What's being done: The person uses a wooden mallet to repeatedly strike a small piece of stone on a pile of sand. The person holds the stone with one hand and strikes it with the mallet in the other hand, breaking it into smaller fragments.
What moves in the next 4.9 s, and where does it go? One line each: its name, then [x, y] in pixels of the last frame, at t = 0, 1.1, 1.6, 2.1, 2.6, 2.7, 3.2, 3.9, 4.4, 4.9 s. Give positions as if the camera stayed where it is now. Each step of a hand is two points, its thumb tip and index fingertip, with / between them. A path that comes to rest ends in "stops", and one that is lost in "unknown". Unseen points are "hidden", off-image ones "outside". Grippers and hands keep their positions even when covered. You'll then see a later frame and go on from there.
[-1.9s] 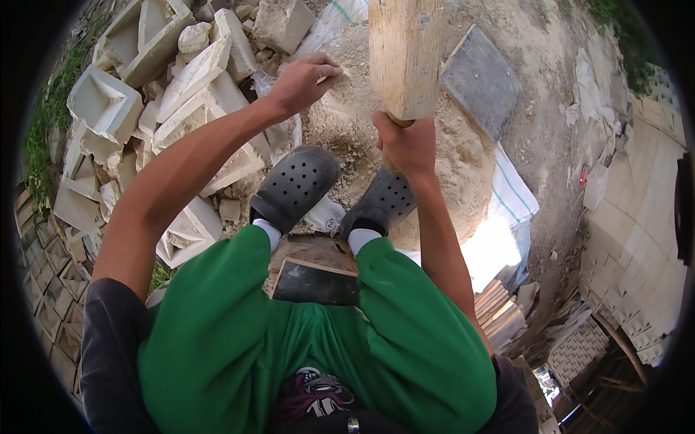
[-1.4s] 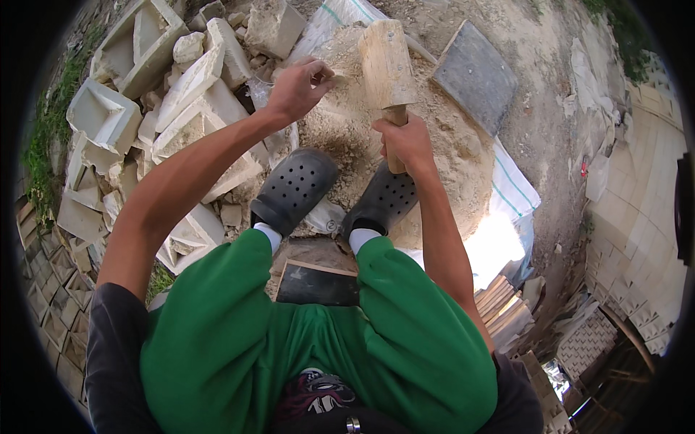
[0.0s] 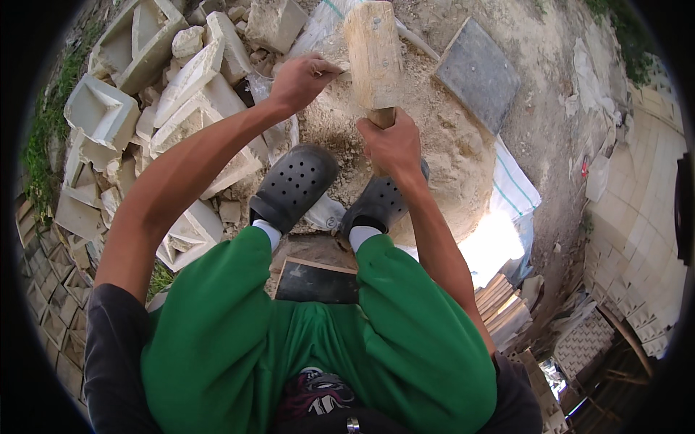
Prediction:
wooden mallet: [376, 69] [388, 70] [376, 72] [384, 74] [375, 71] [390, 64] [389, 63] [409, 64] [416, 60] [372, 77]
small stone fragment: [342, 68] [343, 72] [338, 73] [338, 76] [339, 78] [335, 79] [334, 81] hidden hidden hidden
left hand: [334, 76]/[339, 70] [337, 81]/[337, 76] [335, 83]/[336, 79] [336, 84]/[338, 79] [335, 84]/[338, 80] [331, 84]/[334, 80] [331, 85]/[333, 80] [349, 79]/[350, 70] [350, 74]/[350, 65] [339, 74]/[337, 56]
right hand: [363, 122]/[373, 119] [375, 119]/[384, 119] [369, 120]/[381, 120] [374, 122]/[386, 119] [370, 119]/[381, 118] [369, 116]/[382, 113] [376, 111]/[388, 107] [395, 116]/[401, 116] [393, 108]/[403, 109] [361, 123]/[373, 119]

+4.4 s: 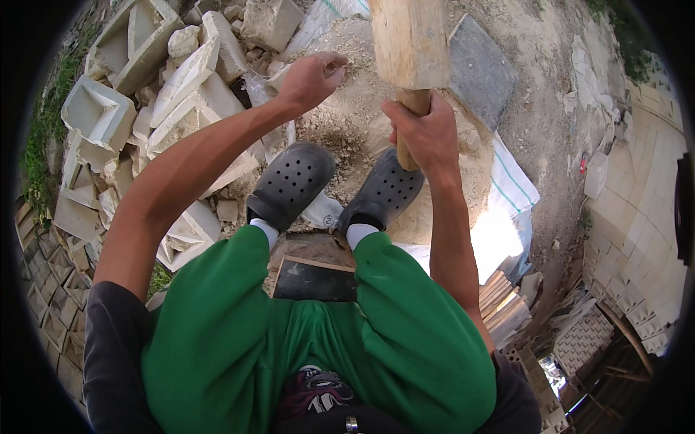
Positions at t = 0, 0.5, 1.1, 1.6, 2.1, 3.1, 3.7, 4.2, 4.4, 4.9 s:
wooden mallet: [410, 56] [368, 74] [364, 80] [365, 81] [369, 86] [397, 74] [396, 72] [405, 66] [372, 73] [361, 79]
left hand: [345, 71]/[345, 62] [334, 71]/[332, 54] [315, 63]/[321, 46] [322, 68]/[325, 54] [334, 85]/[327, 73] [348, 85]/[340, 70] [346, 81]/[342, 62] [340, 73]/[336, 58] [334, 79]/[327, 68] [329, 83]/[322, 74]
right hand: [388, 104]/[399, 106] [356, 120]/[369, 116] [356, 127]/[369, 121] [357, 128]/[370, 124] [361, 133]/[371, 129] [377, 120]/[388, 121] [376, 118]/[386, 120] [367, 115]/[375, 108] [361, 122]/[372, 122] [355, 126]/[369, 121]

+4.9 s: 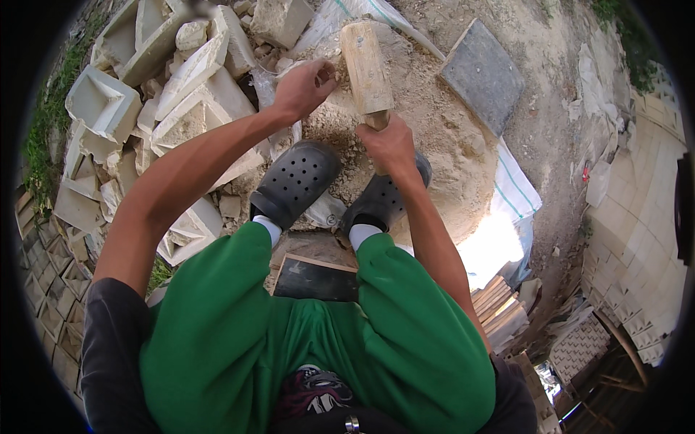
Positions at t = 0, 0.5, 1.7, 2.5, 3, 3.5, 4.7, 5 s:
wooden mallet: [368, 79] [376, 81] [370, 85] [367, 74] [362, 81] [366, 72] [412, 65] [417, 65]
left hand: [336, 83]/[330, 73] [335, 83]/[328, 74] [308, 58]/[312, 50] [306, 74]/[307, 65] [303, 73]/[306, 64] [303, 72]/[305, 64] [345, 70]/[344, 64] [333, 87]/[327, 80]
right hand: [361, 126]/[375, 121] [367, 126]/[378, 125] [360, 128]/[373, 123] [354, 128]/[367, 119] [351, 132]/[364, 118] [358, 125]/[372, 115] [389, 110]/[398, 116] [386, 113]/[397, 113]

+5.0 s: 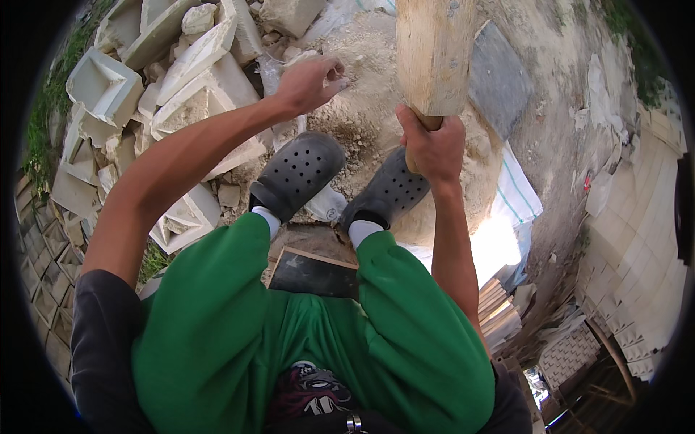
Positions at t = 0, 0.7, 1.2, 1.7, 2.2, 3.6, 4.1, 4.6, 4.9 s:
wooden mallet: [433, 63] [406, 70] [403, 74] [379, 82] [375, 79] [388, 84] [384, 79] [397, 69] [426, 71]
left hand: [345, 79]/[338, 72] [332, 92]/[328, 84] [319, 87]/[318, 83] [318, 84]/[316, 81] [313, 83]/[313, 77] [329, 111]/[331, 104] [324, 122]/[330, 116] [322, 122]/[323, 116] [353, 87]/[355, 79]
right hand: [398, 110]/[408, 110] [373, 116]/[385, 111] [371, 119]/[381, 117] [361, 130]/[375, 117] [355, 128]/[368, 118] [374, 124]/[385, 124] [376, 118]/[389, 116] [382, 112]/[392, 116] [404, 110]/[409, 118]

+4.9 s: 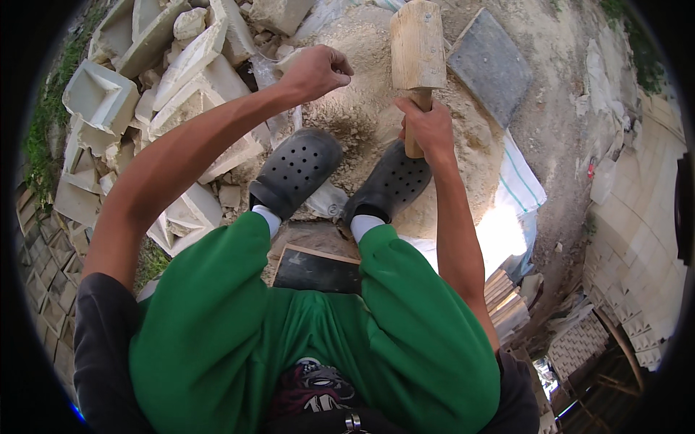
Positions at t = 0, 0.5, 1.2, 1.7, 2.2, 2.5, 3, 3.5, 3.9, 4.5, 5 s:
wooden mallet: [418, 61] [383, 65] [359, 78] [424, 72] [449, 59] [395, 62] [392, 75] [399, 69] [421, 56] [399, 74] [403, 64]
pale oblong stone chunk: [291, 60] [291, 60] [300, 67] [354, 55] [352, 54] [350, 55] hidden hidden hidden hidden hidden
left hand: [346, 81]/[347, 73] [293, 41]/[293, 35] [293, 76]/[295, 58] [346, 57]/[340, 40] [337, 56]/[325, 42] [339, 57]/[331, 48] [347, 63]/[334, 41] [336, 70]/[329, 45] [343, 67]/[340, 51] [339, 74]/[335, 58] [352, 60]/[353, 52]
right hand: [397, 101]/[404, 109] [363, 113]/[377, 108] [353, 123]/[363, 123] [403, 110]/[407, 115] [387, 93]/[392, 93] [379, 108]/[387, 112] [371, 113]/[379, 115] [377, 111]/[384, 112] [389, 104]/[396, 107] [372, 117]/[382, 114] [383, 109]/[393, 114]

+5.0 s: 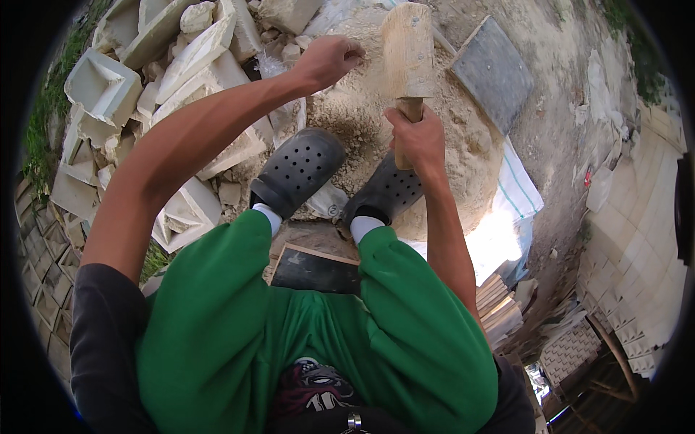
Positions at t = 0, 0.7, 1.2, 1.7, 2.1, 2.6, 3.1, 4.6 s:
wooden mallet: [408, 67] [401, 64] [375, 74] [380, 75] [444, 60] [414, 65] [394, 68] [391, 74]
pale angular stone chunk: hidden [319, 86] [309, 78] [314, 56] [350, 55] [350, 60] [343, 62] [335, 72]
left hand: [357, 61]/[359, 53] [318, 97]/[321, 74] [311, 94]/[306, 64] [321, 69]/[307, 46] [345, 63]/[342, 39] [342, 60]/[335, 49] [339, 61]/[330, 53] [331, 74]/[320, 70]
right hand: [387, 112]/[396, 117] [370, 115]/[381, 113] [362, 125]/[375, 113] [367, 122]/[378, 121] [405, 100]/[413, 102] [385, 112]/[392, 113] [381, 112]/[389, 114] [374, 118]/[382, 122]

